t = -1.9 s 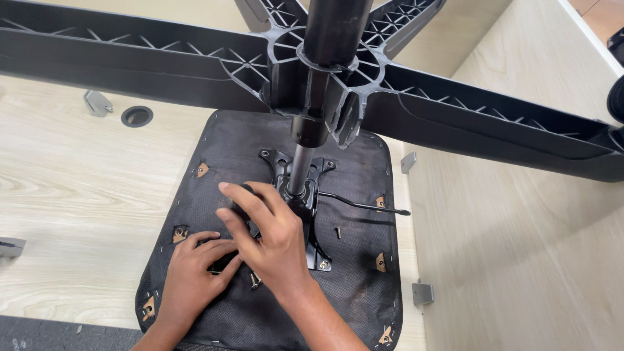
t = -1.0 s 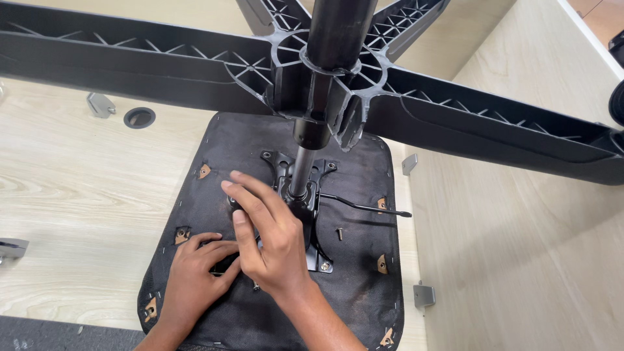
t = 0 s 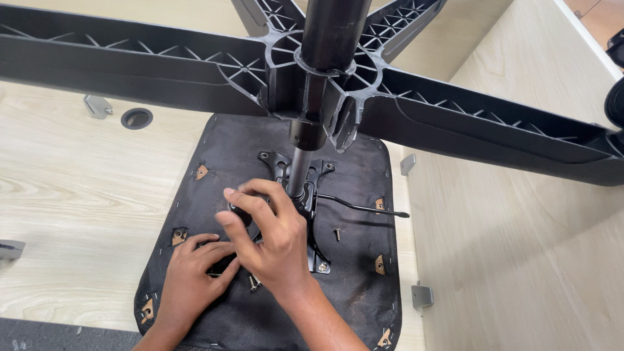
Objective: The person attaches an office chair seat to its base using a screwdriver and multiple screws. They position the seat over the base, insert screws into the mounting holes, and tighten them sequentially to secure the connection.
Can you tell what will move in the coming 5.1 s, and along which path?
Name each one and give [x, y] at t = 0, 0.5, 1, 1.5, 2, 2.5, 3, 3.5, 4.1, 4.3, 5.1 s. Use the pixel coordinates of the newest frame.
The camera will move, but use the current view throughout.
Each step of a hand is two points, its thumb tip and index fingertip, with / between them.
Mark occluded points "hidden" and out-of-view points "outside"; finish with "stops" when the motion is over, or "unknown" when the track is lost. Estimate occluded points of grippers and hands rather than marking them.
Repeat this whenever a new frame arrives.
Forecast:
black-handled screwdriver: [239, 212] [234, 207] [236, 217] [238, 213] [232, 218] [234, 223] [228, 222] [223, 221] [225, 216] [233, 221] [234, 217]
right hand: [220, 210]/[230, 191] [229, 210]/[225, 189] [214, 217]/[222, 193] [223, 215]/[225, 189] [212, 220]/[217, 196] [208, 223]/[221, 199] [224, 224]/[218, 204] [203, 223]/[210, 199] [231, 221]/[222, 197] [211, 220]/[222, 197] [221, 217]/[223, 194]

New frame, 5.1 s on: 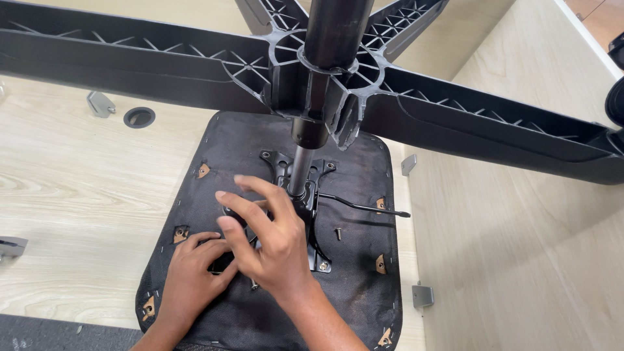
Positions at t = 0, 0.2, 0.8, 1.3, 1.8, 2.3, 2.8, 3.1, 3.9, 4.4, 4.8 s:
black-handled screwdriver: [235, 216] [227, 217] [223, 215] [230, 215] [230, 220] [223, 212] [225, 215] [229, 219] [227, 217] [237, 214] [232, 214]
right hand: [221, 217]/[223, 193] [209, 217]/[214, 194] [219, 213]/[216, 194] [214, 215]/[221, 194] [205, 223]/[217, 198] [220, 218]/[218, 200] [211, 219]/[211, 197] [219, 223]/[221, 202] [216, 220]/[223, 202] [231, 218]/[232, 192] [238, 221]/[222, 192]

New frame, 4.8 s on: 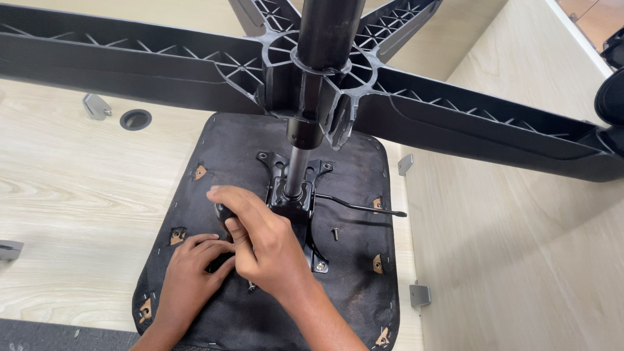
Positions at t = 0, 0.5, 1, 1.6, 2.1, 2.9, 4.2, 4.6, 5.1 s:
black-handled screwdriver: [226, 214] [236, 213] [228, 215] [226, 215] [218, 218] [315, 194] [323, 263] [332, 268] [334, 276]
left hand: [236, 260]/[230, 248] [234, 261]/[228, 248] [236, 261]/[229, 250] [229, 264]/[225, 247] [229, 264]/[225, 245] [219, 249]/[216, 239] stops
right hand: [232, 220]/[216, 192] [216, 220]/[227, 194] [224, 217]/[215, 190] [219, 221]/[212, 196] [210, 226]/[203, 200] [292, 185]/[317, 163] [293, 274]/[290, 271] [295, 272]/[292, 250] [295, 273]/[301, 266]

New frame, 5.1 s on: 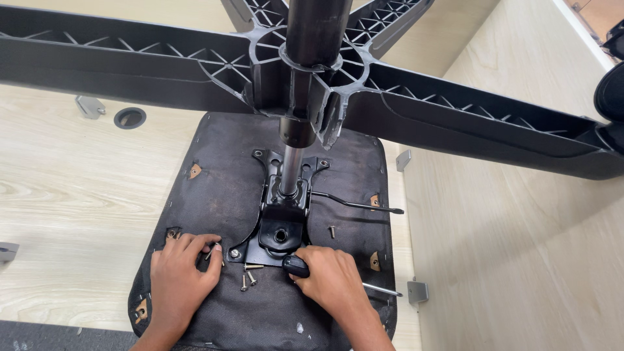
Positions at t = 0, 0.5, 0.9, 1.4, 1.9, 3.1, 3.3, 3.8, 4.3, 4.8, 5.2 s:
black-handled screwdriver: [331, 276] [338, 294] [334, 294] [316, 223] [261, 241] [342, 173] [340, 165] [342, 175] [341, 162] [338, 157] [354, 142]
silver screw: hidden hidden hidden [285, 232] [237, 252] hidden hidden hidden hidden hidden [324, 163]
left hand: [217, 251]/[216, 243] [217, 250]/[216, 242] [217, 251]/[216, 243] [235, 258]/[226, 233] [231, 258]/[231, 249] [229, 248]/[227, 242] [233, 251]/[229, 241] stops
right hand: [292, 273]/[298, 266] [299, 296]/[299, 275] [301, 290]/[299, 282] [293, 230]/[297, 230] [242, 250]/[249, 245] [325, 185]/[332, 176] [325, 170]/[334, 168] [325, 169]/[339, 166] [331, 167]/[343, 157] [323, 167]/[340, 155] [340, 139]/[352, 138]

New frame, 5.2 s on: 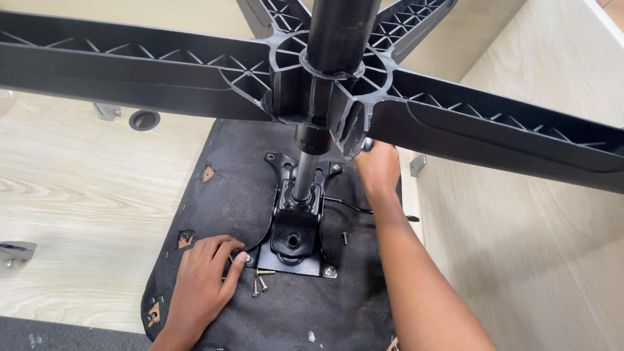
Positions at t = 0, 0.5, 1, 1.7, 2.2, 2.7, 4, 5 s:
black-handled screwdriver: [368, 146] [396, 166] [386, 165] [385, 160] [387, 160] [373, 155] [375, 146] [365, 148]
right hand: [354, 143]/[365, 142] [415, 144]/[408, 155] [395, 147]/[394, 154] [388, 144]/[407, 144] [390, 151]/[430, 145] [380, 138]/[395, 134] [371, 133]/[372, 137] [360, 147]/[362, 142]

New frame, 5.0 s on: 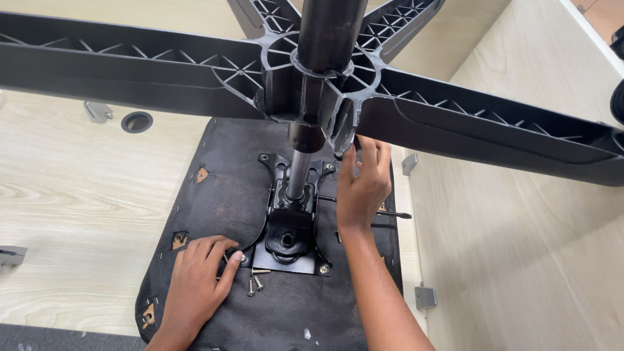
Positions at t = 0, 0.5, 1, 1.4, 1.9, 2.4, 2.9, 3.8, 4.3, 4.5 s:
right hand: [350, 143]/[352, 138] [356, 140]/[362, 130] [356, 140]/[360, 128] [354, 136]/[361, 125] [357, 134]/[364, 124] [356, 136]/[364, 126] [357, 137]/[363, 128] [359, 134]/[368, 125] [355, 137]/[367, 130] [358, 133]/[367, 124]

